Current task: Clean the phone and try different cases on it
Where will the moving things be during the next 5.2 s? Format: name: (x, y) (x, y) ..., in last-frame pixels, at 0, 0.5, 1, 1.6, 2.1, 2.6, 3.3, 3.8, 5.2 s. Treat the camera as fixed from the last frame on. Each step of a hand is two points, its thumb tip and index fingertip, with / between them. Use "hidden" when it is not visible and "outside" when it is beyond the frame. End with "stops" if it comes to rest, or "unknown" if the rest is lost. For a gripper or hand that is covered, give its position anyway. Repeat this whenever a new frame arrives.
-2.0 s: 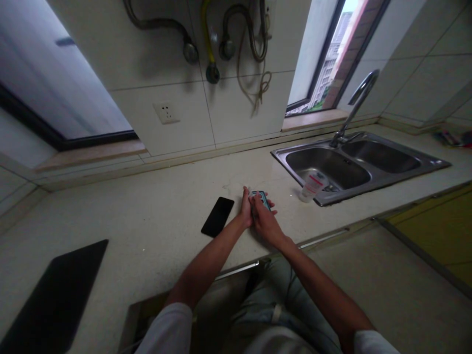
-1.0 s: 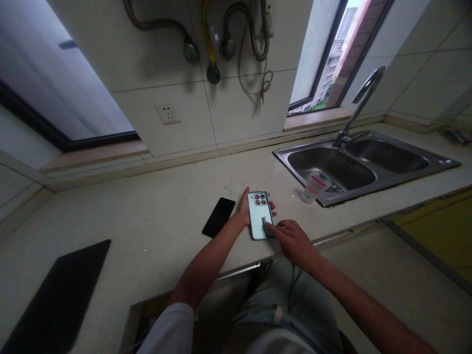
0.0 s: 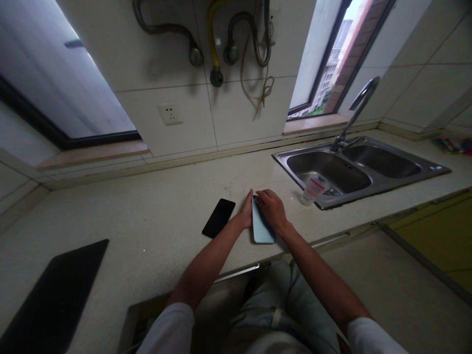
white smartphone with black screen: (219, 218) (219, 218) (219, 218) (219, 218) (219, 218) (216, 220) (226, 210) (241, 210) (242, 210)
light blue phone case: (263, 221) (260, 209) (261, 216) (268, 215) (272, 215) stops
small white cleaning wipe: (257, 197) (260, 216) (263, 237) (280, 223) (286, 222) (286, 223) (288, 222) (284, 219) (233, 207)
left hand: (254, 191)/(265, 198) (248, 191)/(268, 194) (248, 190)/(267, 196) (250, 191)/(269, 197) (260, 199)/(258, 194) (239, 207)/(229, 196) (233, 196)/(231, 200) (236, 194)/(244, 194) (228, 192)/(242, 196)
right hand: (260, 197)/(254, 196) (249, 219)/(244, 216) (267, 238)/(265, 236) (280, 223)/(283, 225) (285, 221)/(288, 224) (287, 221)/(288, 221) (288, 224)/(292, 215) (288, 223)/(289, 213) (237, 211)/(233, 203)

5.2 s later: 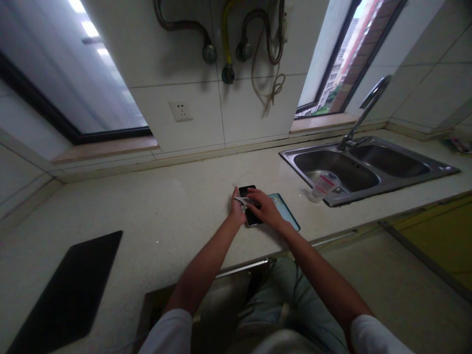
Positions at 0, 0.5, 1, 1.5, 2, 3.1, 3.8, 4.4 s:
small white cleaning wipe: (243, 202) (241, 202) (241, 190) (251, 213) (245, 188) (249, 186) (255, 215) (242, 220)
left hand: (237, 187)/(251, 191) (238, 188)/(257, 190) (235, 188)/(254, 188) (235, 189)/(259, 192) (239, 188)/(259, 188) (243, 187)/(260, 186) (242, 189)/(260, 192) (241, 192)/(260, 194)
right hand: (247, 206)/(243, 198) (245, 211)/(241, 203) (241, 206)/(244, 191) (250, 241)/(254, 219) (243, 205)/(248, 191) (243, 203)/(249, 188) (258, 236)/(257, 220) (254, 228)/(245, 226)

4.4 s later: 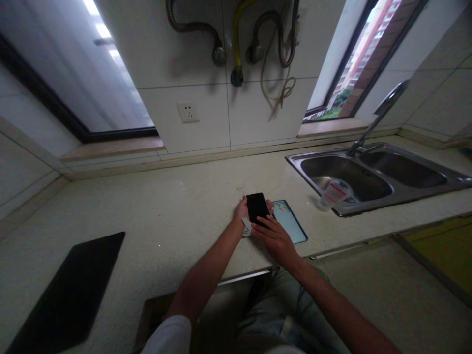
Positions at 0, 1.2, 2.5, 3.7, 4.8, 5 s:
small white cleaning wipe: (247, 227) (265, 222) (270, 200) (250, 227) (274, 211) (266, 210)
right hand: (259, 236)/(250, 234) (277, 230)/(269, 227) (271, 194)/(269, 195) (256, 237)/(256, 238) (280, 211)/(276, 210) (269, 215)/(266, 208)

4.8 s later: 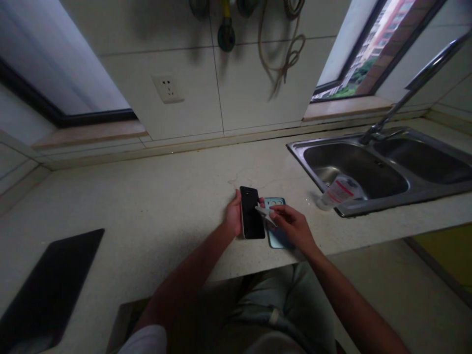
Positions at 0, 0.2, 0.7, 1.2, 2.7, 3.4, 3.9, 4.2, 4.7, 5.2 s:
white smartphone with black screen: (252, 212) (251, 215) (261, 209) (254, 216) (256, 220) (252, 213) (252, 216) (253, 215) (254, 216) (257, 218)
small white cleaning wipe: (265, 213) (255, 213) (273, 208) (292, 204) (266, 193) (253, 222) (262, 207) (255, 227) (257, 227) (263, 212)
left hand: (240, 191)/(261, 196) (236, 190)/(253, 191) (252, 200)/(258, 189) (238, 191)/(262, 194) (247, 192)/(270, 195) (237, 192)/(258, 191) (243, 192)/(267, 195) (237, 192)/(258, 192) (238, 193)/(258, 192) (244, 192)/(266, 195)
right hand: (271, 215)/(268, 211) (257, 220)/(255, 209) (268, 216)/(263, 214) (292, 200)/(286, 199) (252, 216)/(259, 192) (247, 253)/(240, 231) (245, 236)/(252, 212) (255, 255)/(244, 233) (264, 240)/(250, 232) (268, 218)/(262, 208)

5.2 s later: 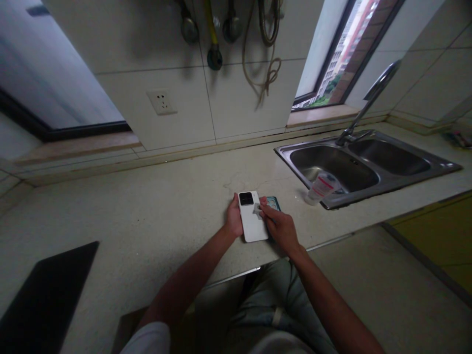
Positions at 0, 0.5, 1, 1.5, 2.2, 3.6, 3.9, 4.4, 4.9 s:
white smartphone with black screen: (253, 216) (257, 221) (257, 223) (254, 218) (248, 213) (265, 218) (276, 221) (285, 231) (282, 228)
light blue phone case: (274, 206) (274, 206) (274, 206) (274, 206) (274, 206) (274, 206) (278, 211) (284, 217) (298, 218)
small white cleaning wipe: (258, 209) (258, 192) (249, 193) (259, 201) (266, 237) (310, 216) stops
left hand: (239, 194)/(260, 194) (244, 196)/(263, 202) (240, 196)/(260, 199) (237, 193)/(262, 196) (232, 192)/(252, 193) (253, 202)/(253, 196) (258, 202)/(260, 202) (268, 216)/(268, 203) (266, 213)/(265, 205)
right hand: (264, 214)/(257, 207) (257, 192)/(252, 187) (249, 198)/(242, 193) (261, 211)/(254, 204) (277, 237)/(270, 231) (274, 234)/(270, 224) (288, 236)/(286, 227) (301, 242)/(298, 235) (297, 239)/(292, 226)

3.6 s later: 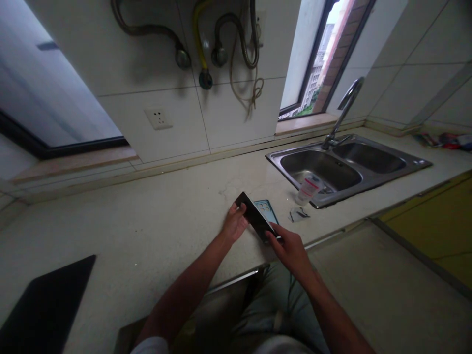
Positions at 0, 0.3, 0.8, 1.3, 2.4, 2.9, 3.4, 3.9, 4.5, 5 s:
white smartphone with black screen: (258, 219) (269, 221) (277, 230) (275, 228) (269, 213) (269, 212) (268, 213) stops
light blue phone case: (267, 211) (267, 212) (267, 212) (278, 214) (271, 221) (270, 221) stops
left hand: (246, 205)/(246, 200) (251, 205)/(254, 205) (262, 218)/(261, 205) (260, 215)/(258, 208) (254, 210)/(252, 201) (254, 212)/(250, 199) (254, 211)/(245, 197) (252, 207)/(248, 201) stops
right hand: (267, 234)/(263, 224) (279, 233)/(279, 227) (292, 238)/(290, 234) (288, 236)/(284, 226) (282, 208)/(282, 202) (281, 219)/(281, 206) (279, 220)/(282, 204) (285, 209)/(281, 201) stops

